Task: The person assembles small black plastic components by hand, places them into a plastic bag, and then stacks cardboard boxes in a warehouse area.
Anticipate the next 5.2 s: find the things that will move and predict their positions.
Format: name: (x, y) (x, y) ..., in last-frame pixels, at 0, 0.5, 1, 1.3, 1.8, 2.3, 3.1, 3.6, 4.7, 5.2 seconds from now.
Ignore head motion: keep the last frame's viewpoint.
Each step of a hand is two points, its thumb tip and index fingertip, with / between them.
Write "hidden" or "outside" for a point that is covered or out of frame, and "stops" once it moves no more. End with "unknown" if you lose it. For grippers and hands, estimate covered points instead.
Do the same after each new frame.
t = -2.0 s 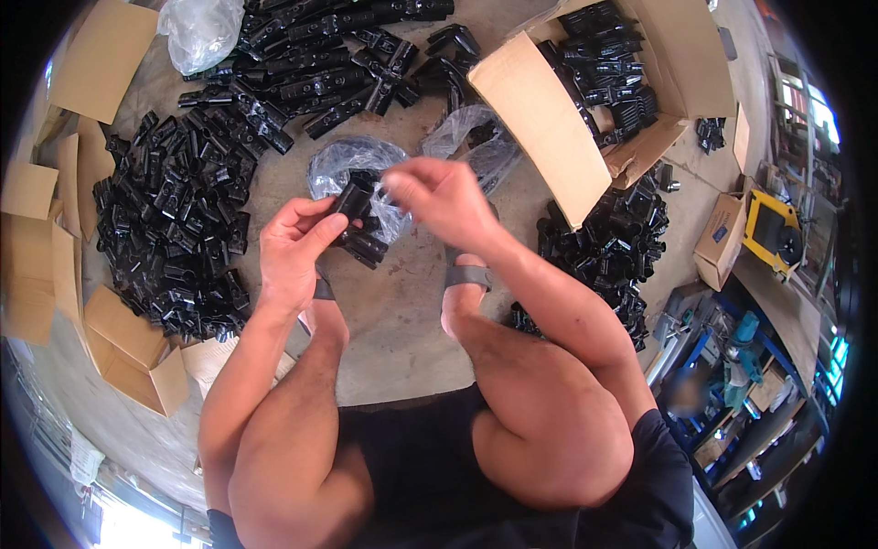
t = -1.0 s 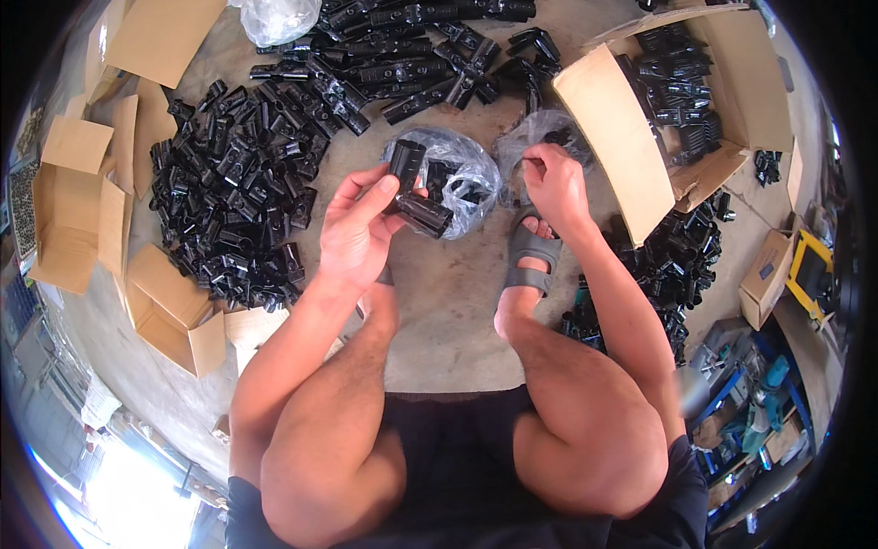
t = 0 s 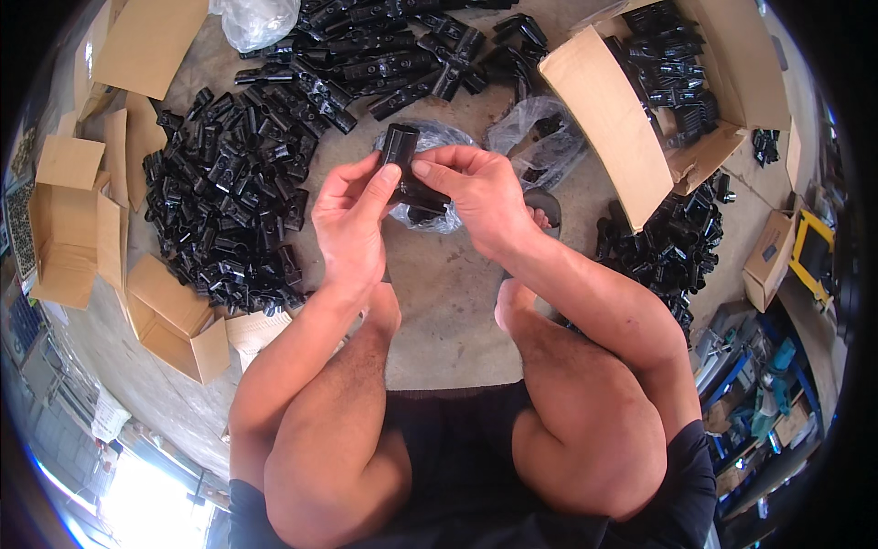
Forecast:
black pipe joint connector: (407, 173) (407, 169) (411, 171) (413, 174) (418, 172) (417, 170) (438, 197) (430, 173) (446, 170) (450, 165)
left hand: (386, 173)/(379, 161) (392, 174)/(382, 160) (392, 177)/(386, 164) (396, 178)/(388, 165) (400, 177)/(391, 163) (401, 177)/(394, 161) (420, 185)/(420, 167) (415, 175)/(407, 155) (437, 193)/(419, 142) (434, 189)/(402, 126)
right hand: (420, 164)/(416, 166) (422, 173)/(423, 168) (423, 176)/(427, 172) (426, 176)/(430, 171) (429, 176)/(435, 173) (431, 175)/(439, 171) (448, 166)/(445, 150) (437, 176)/(439, 173) (470, 153)/(461, 138) (465, 178)/(461, 147)

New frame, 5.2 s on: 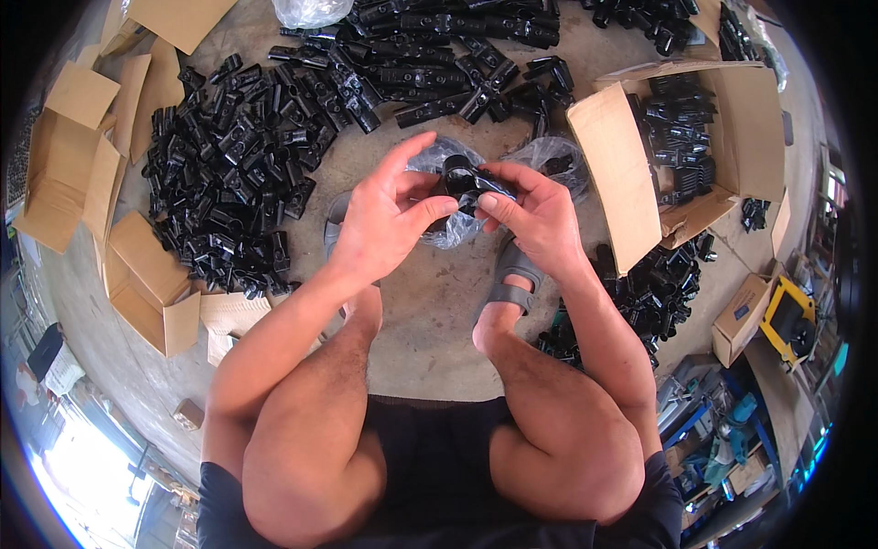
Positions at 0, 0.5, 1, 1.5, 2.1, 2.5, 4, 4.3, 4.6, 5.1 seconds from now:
black pipe joint connector: (466, 185) (463, 192) (484, 243) (445, 174) (460, 202) (455, 205) (426, 175) (433, 177) (439, 176) (440, 174)
left hand: (449, 204)/(429, 140) (445, 213)/(432, 139) (443, 240)/(499, 189) (448, 199)/(439, 172) (455, 227)/(456, 192) (450, 234)/(451, 200) (417, 190)/(409, 156) (424, 197)/(420, 161) (425, 203)/(426, 162) (426, 206)/(426, 166)
right hand: (479, 200)/(478, 171) (475, 215)/(468, 195) (495, 230)/(474, 240) (457, 215)/(454, 176) (471, 220)/(475, 181) (461, 226)/(463, 183) (500, 179)/(492, 164) (471, 192)/(462, 171) (460, 196)/(451, 178) (459, 207)/(439, 180)

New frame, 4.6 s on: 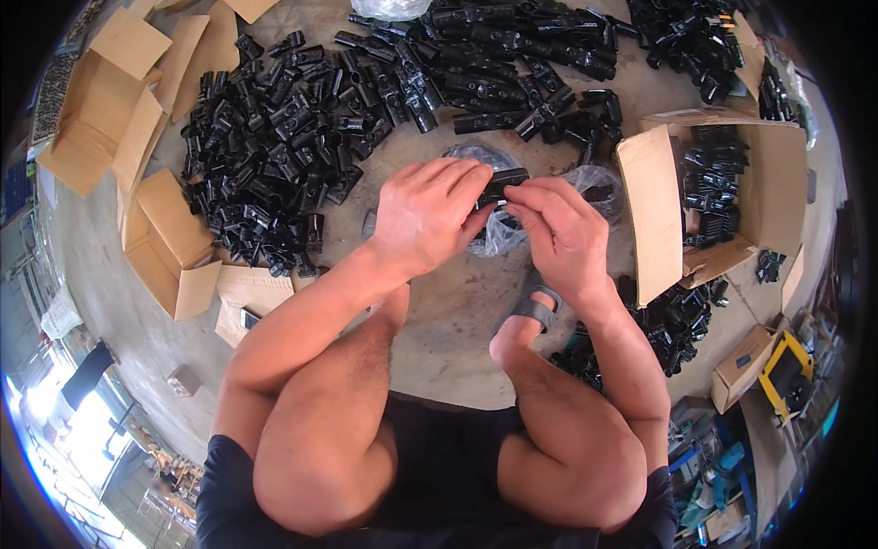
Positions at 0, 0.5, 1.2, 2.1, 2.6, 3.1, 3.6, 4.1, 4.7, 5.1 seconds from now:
black pipe joint connector: (499, 187) (500, 185) (498, 207) (499, 200) (496, 219) (498, 229) (501, 232) (501, 234) (492, 221) (484, 213)
left hand: (478, 209)/(489, 171) (479, 213)/(489, 175) (489, 226)/(492, 188) (485, 221)/(479, 190) (474, 213)/(472, 190) (476, 212)/(477, 200) (483, 218)/(486, 203) (484, 221)/(487, 205) (473, 205)/(478, 196) (463, 190)/(468, 190)
right hand: (516, 209)/(513, 191) (512, 219)/(500, 190) (510, 221)/(517, 184) (509, 217)/(513, 185) (513, 215)/(514, 198) (520, 209)/(521, 202) (531, 218)/(528, 211) (530, 219)/(528, 213) (558, 205)/(556, 197) (564, 199)/(572, 193)

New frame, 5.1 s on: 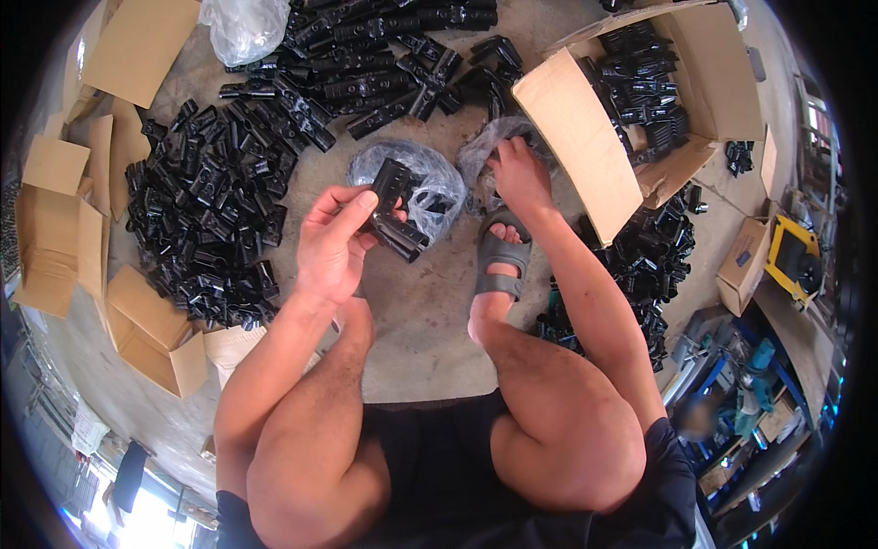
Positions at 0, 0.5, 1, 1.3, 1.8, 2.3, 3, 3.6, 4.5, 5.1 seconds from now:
black pipe joint connector: (392, 211) (403, 214) (402, 213) (395, 203) (401, 201) (401, 197) (400, 196) (404, 200) stops
left hand: (363, 197)/(370, 194) (374, 199)/(381, 192) (372, 199)/(376, 194) (368, 194)/(371, 188) (379, 196)/(374, 189) (383, 191)/(375, 185) (387, 192)/(378, 186) (388, 194)/(381, 189) stops
right hand: (494, 161)/(499, 152) (499, 163)/(501, 154) (506, 167)/(510, 162) (457, 186)/(455, 176) (418, 193)/(417, 185) (409, 191)/(405, 191) (411, 195)/(412, 197) (414, 194)/(412, 196) (418, 197)/(423, 198) (418, 197)/(416, 201)

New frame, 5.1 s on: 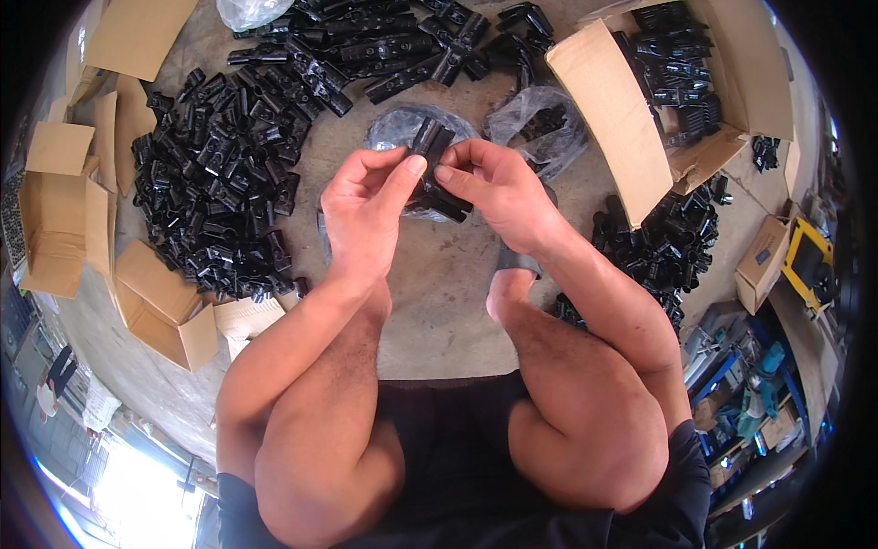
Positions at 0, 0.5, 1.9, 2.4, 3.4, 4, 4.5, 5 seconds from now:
black pipe joint connector: (432, 170) (433, 171) (436, 171) (440, 172) (503, 214) (714, 282) hidden hidden
left hand: (413, 165)/(406, 154) (413, 164)/(406, 155) (419, 165)/(412, 154) (420, 168)/(415, 157) (372, 175)/(383, 172) (303, 248)/(318, 252) (260, 377)/(288, 357) outside/(230, 530)

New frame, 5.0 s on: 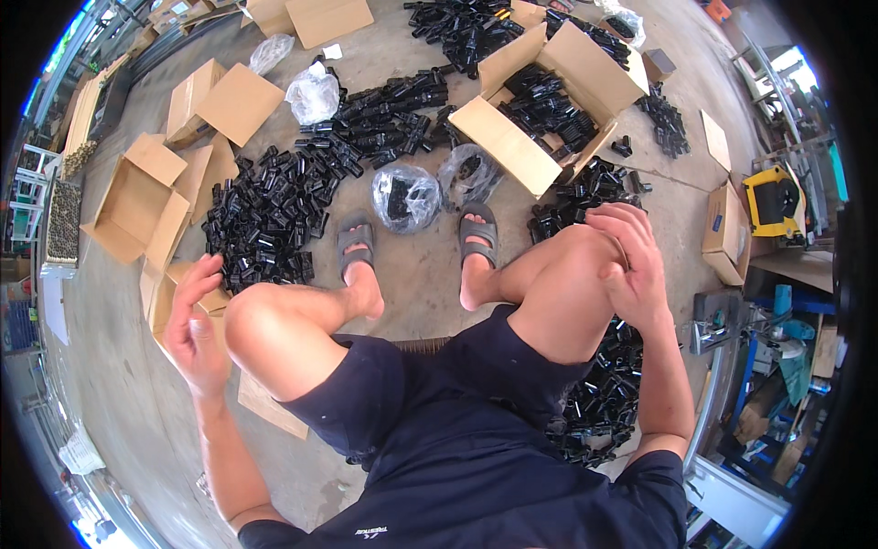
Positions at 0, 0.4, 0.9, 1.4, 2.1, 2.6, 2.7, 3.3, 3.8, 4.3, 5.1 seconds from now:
empty crumpled clear plastic bag: (313, 95) (313, 95) (313, 95) (313, 95) (313, 95) (308, 103) (314, 100) (102, 236) (108, 223) (137, 203) (137, 203)
left hand: (198, 314)/(217, 276) (283, 314)/(268, 274) (297, 313)/(282, 277) (284, 301)/(268, 276) (279, 216)/(280, 212) (340, 110)/(322, 117) (326, 102)/(307, 114) (147, 300)/(147, 303) (189, 343)/(224, 368) (143, 290)/(162, 311) (146, 12)/(176, 10)
right hand: (592, 269)/(596, 220) (563, 278)/(570, 223) (546, 276)/(551, 234) (545, 265)/(552, 231) (535, 164)/(524, 164) (517, 213)/(508, 203) (516, 222)/(508, 211) (492, 288)/(506, 272) (514, 98)/(539, 120) (525, 86)/(535, 105) outside

